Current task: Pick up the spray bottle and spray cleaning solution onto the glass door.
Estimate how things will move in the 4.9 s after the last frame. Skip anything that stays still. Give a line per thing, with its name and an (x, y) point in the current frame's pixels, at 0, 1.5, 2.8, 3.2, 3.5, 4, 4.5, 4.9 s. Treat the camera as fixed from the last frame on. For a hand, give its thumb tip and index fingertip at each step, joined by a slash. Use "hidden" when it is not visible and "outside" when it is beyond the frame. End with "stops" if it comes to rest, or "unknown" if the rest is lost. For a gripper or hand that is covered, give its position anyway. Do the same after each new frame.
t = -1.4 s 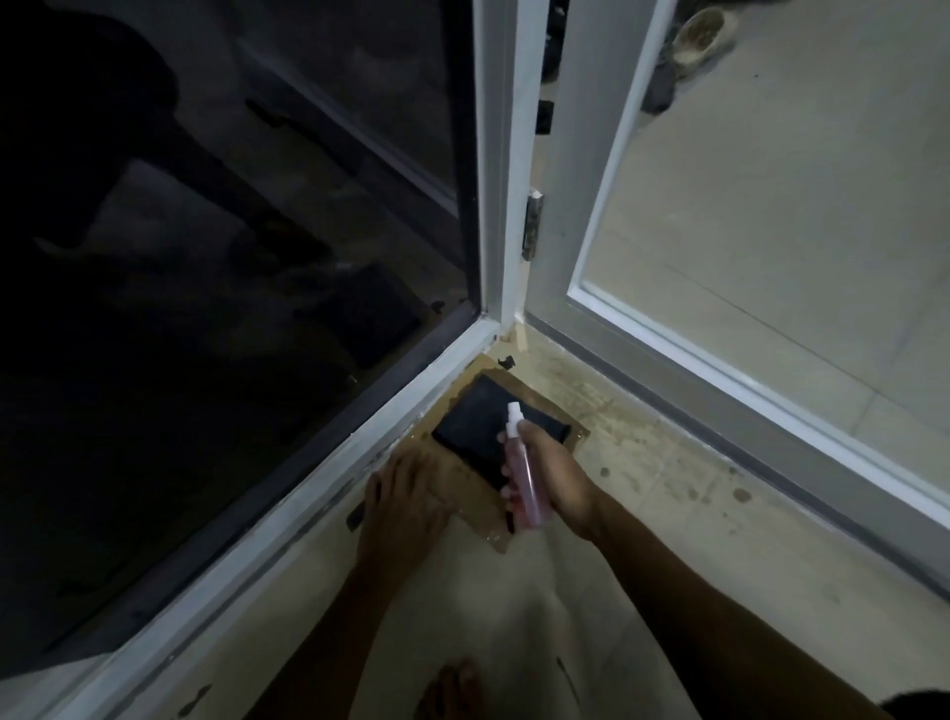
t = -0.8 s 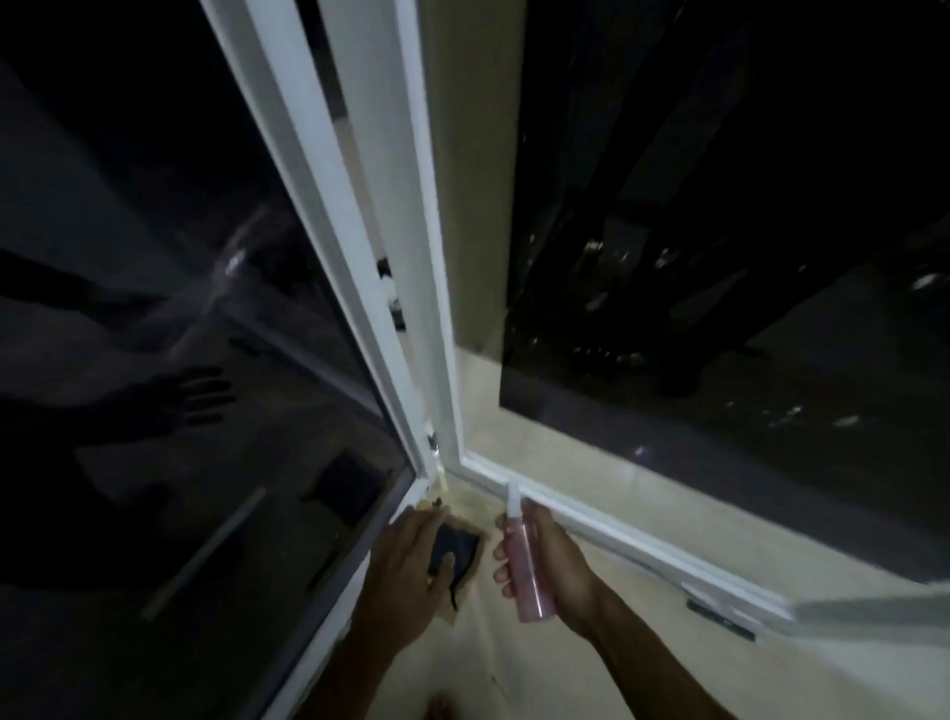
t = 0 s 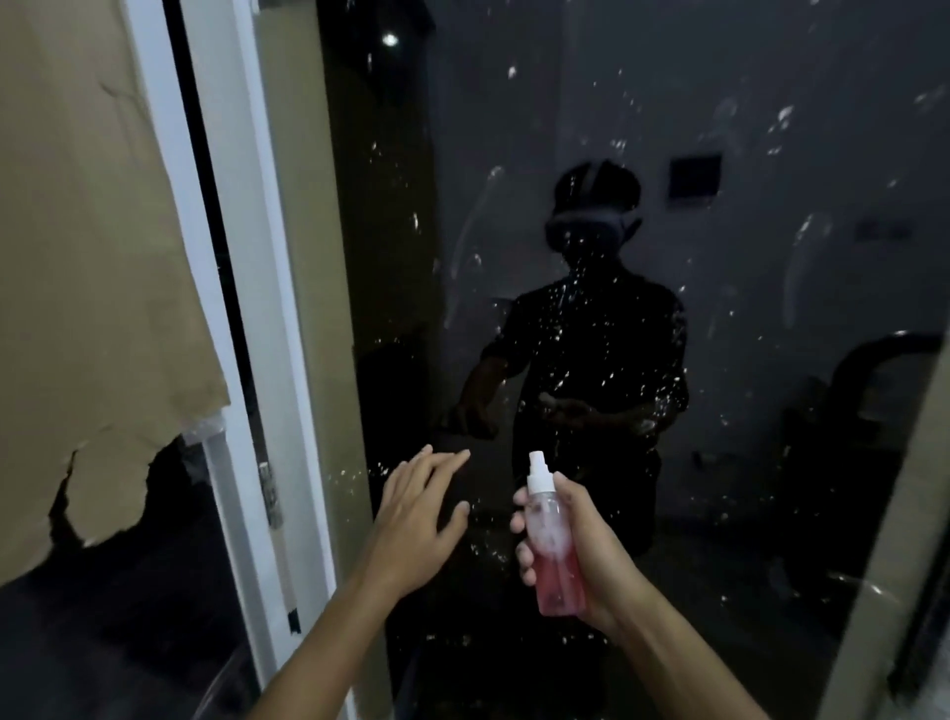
small spray bottle with pink liquid: (552, 543) outside outside outside outside outside outside (885, 250)
left hand: (462, 499)/(464, 449) (305, 76)/(264, 8) (474, 91)/(461, 11) (481, 107)/(468, 40) (488, 98)/(471, 43) (571, 148)/(554, 88) (559, 184)/(540, 121) (540, 284)/(517, 228)
right hand: (549, 473)/(510, 504) outside outside outside outside outside outside (892, 169)/(879, 251)

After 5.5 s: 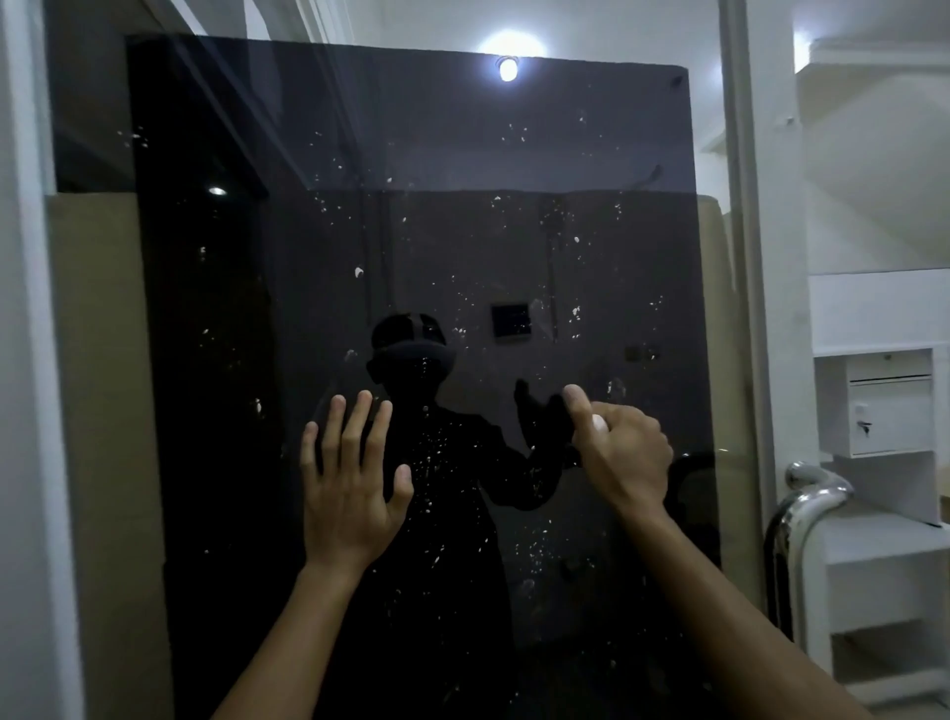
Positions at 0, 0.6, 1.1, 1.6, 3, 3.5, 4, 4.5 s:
small spray bottle with pink liquid: (609, 448) (523, 459) (368, 481) (352, 568) outside outside outside outside
left hand: (397, 460)/(373, 403) (358, 473)/(341, 413) (184, 513)/(152, 458) (177, 550)/(150, 490) (373, 669)/(356, 604) (378, 659)/(352, 600) (511, 652)/(497, 583) (512, 673)/(496, 601)
right hand: (576, 386)/(594, 447) (495, 398)/(515, 461) (338, 425)/(364, 485) (317, 502)/(356, 566) (516, 670)/outside (636, 674)/outside (710, 664)/(681, 713) (665, 707)/outside

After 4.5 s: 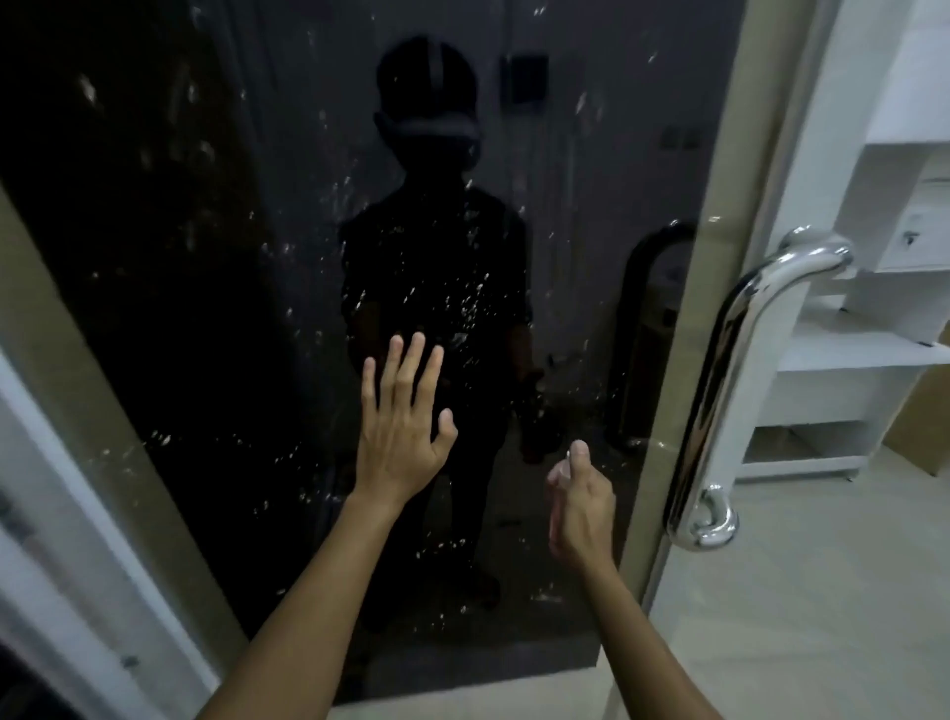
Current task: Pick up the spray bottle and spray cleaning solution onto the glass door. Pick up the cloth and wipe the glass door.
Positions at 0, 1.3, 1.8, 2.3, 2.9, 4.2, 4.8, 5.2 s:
small spray bottle with pink liquid: (566, 508) outside outside outside outside hidden hidden hidden
dark folded cloth: hidden outside outside outside outside (163, 529) outside outside
left hand: (442, 405)/(430, 344) outside outside outside outside (136, 472)/(162, 467) outside outside
right hand: (577, 439)/(552, 489) outside outside outside outside (182, 457)/(199, 479) outside outside

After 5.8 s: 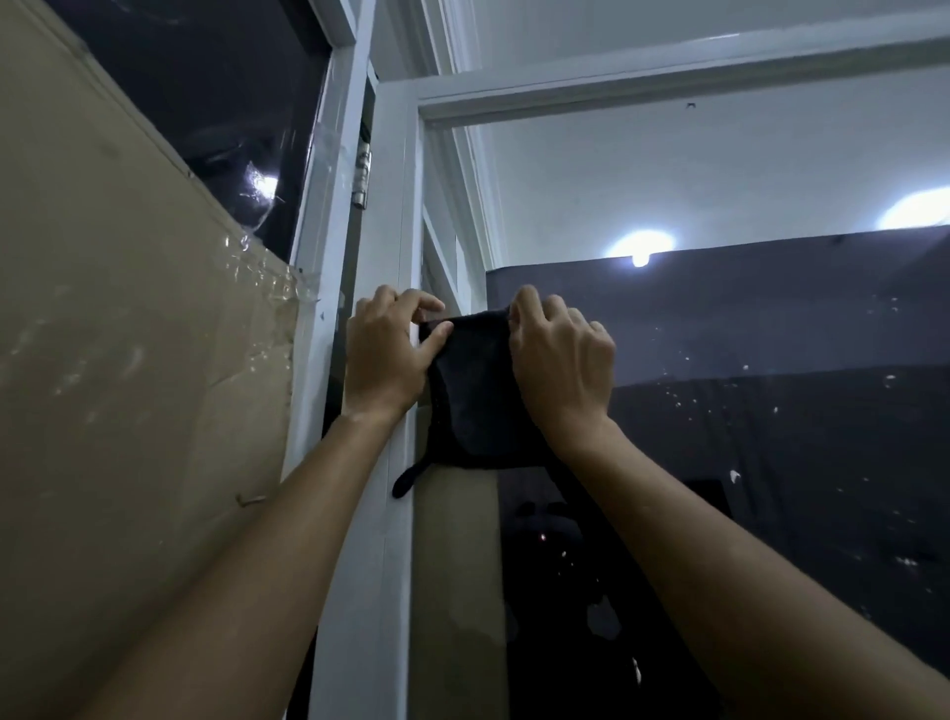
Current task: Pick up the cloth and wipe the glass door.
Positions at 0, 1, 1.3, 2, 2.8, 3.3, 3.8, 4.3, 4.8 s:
dark folded cloth: (487, 390) (464, 285) (465, 292) (485, 327) (509, 321) (543, 303) (573, 301) (631, 293) (803, 278)
left hand: (448, 323)/(436, 309) (431, 306)/(407, 261) (431, 304)/(398, 262) (479, 329)/(437, 275) (476, 323)/(436, 272) (493, 335)/(444, 281) (582, 307)/(540, 258) (588, 313)/(539, 275) (588, 315)/(539, 281)
right hand: (528, 321)/(533, 317) (418, 289)/(430, 229) (423, 293)/(440, 240) (452, 332)/(458, 268) (458, 322)/(484, 262) (520, 307)/(522, 251) (552, 308)/(556, 248) (616, 295)/(615, 239) (801, 276)/(780, 222)

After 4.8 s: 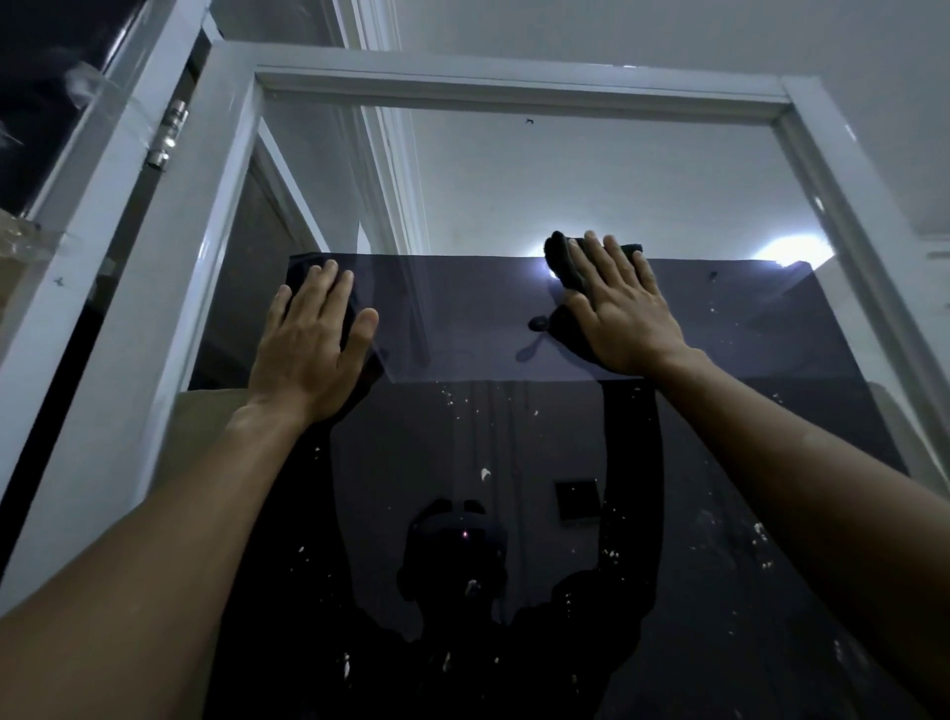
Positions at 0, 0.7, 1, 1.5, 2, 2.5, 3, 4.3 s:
dark folded cloth: (598, 294) (670, 296) (669, 301) (822, 309) (844, 317) (859, 349) (903, 422) (790, 425)
left hand: (367, 309)/(343, 271) (578, 305)/(554, 255) (640, 319)/(605, 280) (648, 326)/(604, 284) (645, 329)/(603, 283) (652, 383)/(608, 335) (653, 385)/(609, 335) (648, 397)/(608, 346)
right hand: (574, 291)/(575, 240) (639, 290)/(649, 239) (643, 296)/(646, 245) (798, 307)/(795, 257) (809, 306)/(826, 261) (835, 328)/(827, 287) (879, 402)/(865, 348) (756, 407)/(759, 353)

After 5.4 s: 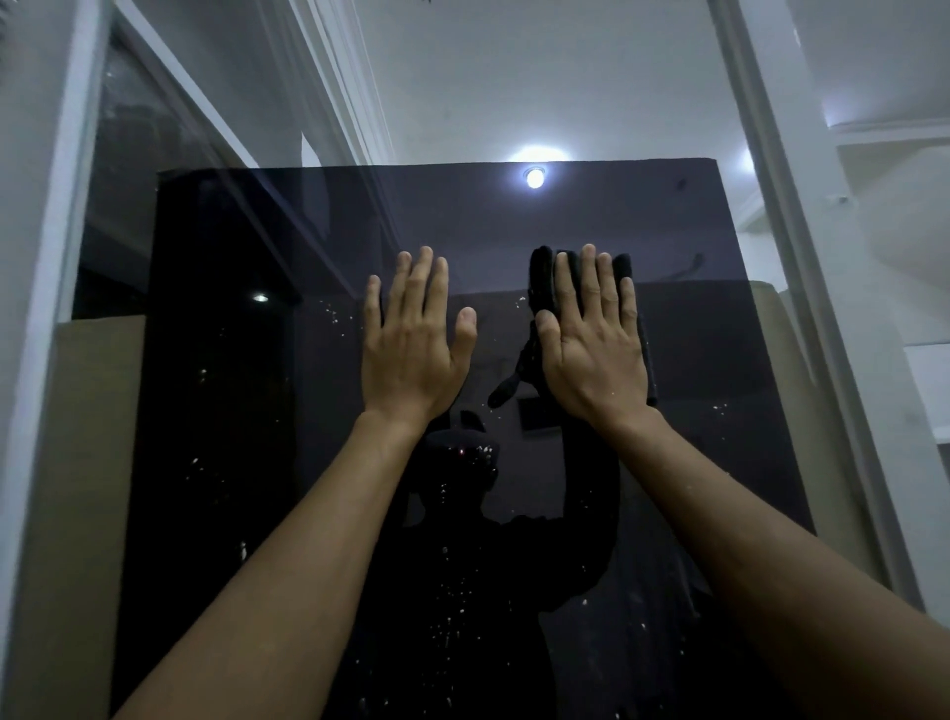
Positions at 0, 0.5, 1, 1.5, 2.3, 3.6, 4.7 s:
dark folded cloth: (589, 327) (520, 328) (520, 330) (491, 331) (296, 337) (121, 332) (118, 326)
left hand: (462, 306)/(435, 260) (431, 304)/(416, 256) (171, 338)/(153, 290) (155, 339)/(142, 285) (122, 335)/(130, 279) (24, 348)/(18, 278) (16, 351)/(4, 283)
right hand: (549, 311)/(568, 254) (478, 316)/(500, 258) (479, 317)/(502, 259) (449, 317)/(474, 258) (244, 322)/(275, 261) (52, 327)/(75, 254) (50, 317)/(77, 250)

